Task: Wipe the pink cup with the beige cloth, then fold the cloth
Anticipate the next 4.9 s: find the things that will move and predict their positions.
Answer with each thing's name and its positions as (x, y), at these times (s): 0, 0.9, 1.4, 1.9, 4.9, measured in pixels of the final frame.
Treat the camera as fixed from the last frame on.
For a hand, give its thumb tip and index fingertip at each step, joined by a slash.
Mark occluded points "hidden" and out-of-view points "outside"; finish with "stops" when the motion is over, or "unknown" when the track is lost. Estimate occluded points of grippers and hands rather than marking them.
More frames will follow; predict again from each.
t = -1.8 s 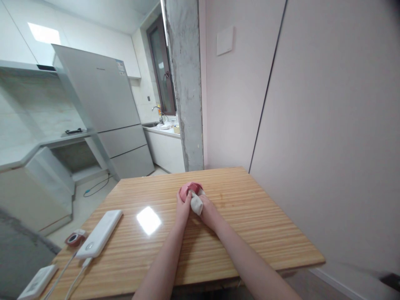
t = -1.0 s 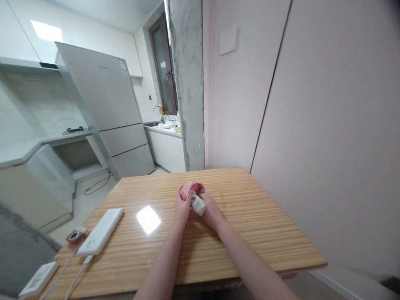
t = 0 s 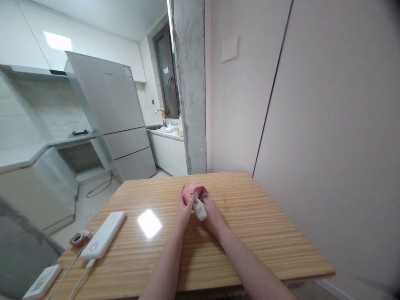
pink cup: (193, 193) (196, 192) (196, 190) (189, 196) (199, 201)
beige cloth: (200, 208) (202, 208) (203, 207) (219, 197) (208, 202)
left hand: (195, 195)/(185, 186) (200, 197)/(183, 188) (199, 196)/(184, 188) (183, 192)/(182, 192) (193, 193)/(195, 191)
right hand: (197, 208)/(193, 201) (199, 206)/(194, 200) (198, 207)/(193, 199) (210, 199)/(206, 190) (202, 207)/(200, 202)

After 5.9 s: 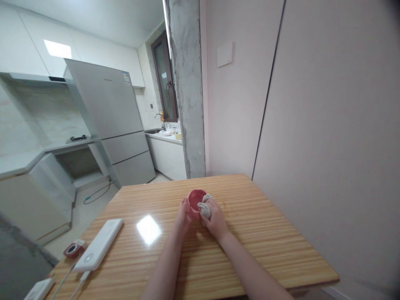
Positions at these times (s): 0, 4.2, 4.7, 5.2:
beige cloth: (205, 207) (214, 201) (211, 207) (202, 211)
right hand: (200, 213)/(198, 208) (212, 197)/(206, 196) (209, 199)/(203, 199) (203, 203)/(197, 205)

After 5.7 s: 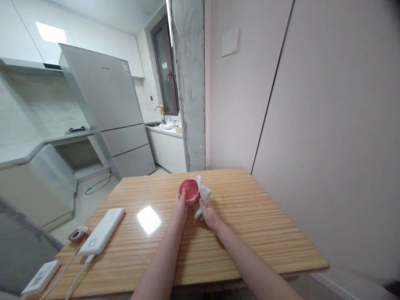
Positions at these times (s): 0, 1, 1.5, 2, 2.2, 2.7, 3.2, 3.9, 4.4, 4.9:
pink cup: (189, 193) (190, 195) (189, 195) (193, 198) (191, 194) (196, 195) (238, 183) (253, 184) stops
beige cloth: (203, 196) (201, 209) (200, 210) (204, 207) (203, 207) (205, 210) stops
left hand: (186, 189)/(187, 186) (184, 191)/(185, 188) (182, 192)/(183, 189) (186, 192)/(189, 190) (184, 190)/(186, 187) (190, 190)/(191, 188) (200, 201)/(201, 200) (191, 202)/(190, 195) (193, 203)/(190, 194) (189, 198)/(189, 191)
right hand: (200, 198)/(198, 194) (203, 193)/(197, 195) (200, 196)/(197, 198) (203, 193)/(201, 196) (201, 197)/(199, 196) (195, 210)/(197, 196) (234, 190)/(240, 189) (244, 188)/(253, 187) (244, 185)/(254, 177) (238, 190)/(235, 185)

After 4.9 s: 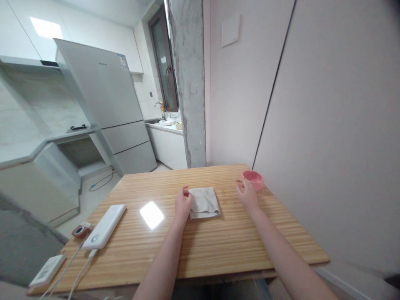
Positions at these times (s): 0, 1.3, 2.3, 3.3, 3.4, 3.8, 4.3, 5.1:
beige cloth: (204, 203) (202, 198) (200, 195) (199, 195) (200, 195) (200, 196) (195, 194) (202, 195)
left hand: (189, 194)/(189, 187) (178, 183)/(176, 182) (177, 196)/(177, 195) (176, 196)/(175, 197) (176, 197)/(175, 197) (181, 197)/(176, 201) (180, 187)/(178, 180) (199, 194)/(201, 187)
right hand: (238, 185)/(236, 181) (222, 184)/(221, 177) (223, 192)/(220, 184) (225, 193)/(223, 189) (225, 194)/(224, 188) (222, 194)/(226, 193) (215, 196)/(214, 187) (217, 193)/(214, 186)

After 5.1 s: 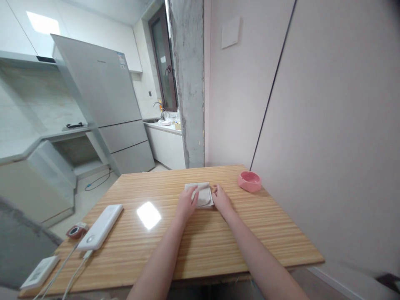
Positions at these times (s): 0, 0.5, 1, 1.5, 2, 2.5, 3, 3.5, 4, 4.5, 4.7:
beige cloth: (200, 195) (210, 202) (261, 214) (266, 215) stops
left hand: (197, 194)/(199, 187) (196, 196)/(198, 194) (191, 197)/(194, 196) (193, 198)/(195, 200) (195, 196)/(195, 197) (194, 199)/(197, 196) (194, 199)/(197, 196) (194, 199)/(197, 197) (195, 199)/(196, 199) stops
right hand: (215, 193)/(212, 187) (205, 201)/(203, 193) (258, 214)/(245, 205) (250, 202)/(244, 200) (194, 195)/(191, 190) (194, 198)/(191, 193) (194, 198)/(191, 193) (194, 199)/(190, 193) (195, 199)/(192, 191) (243, 186)/(245, 181) (241, 184)/(242, 182)

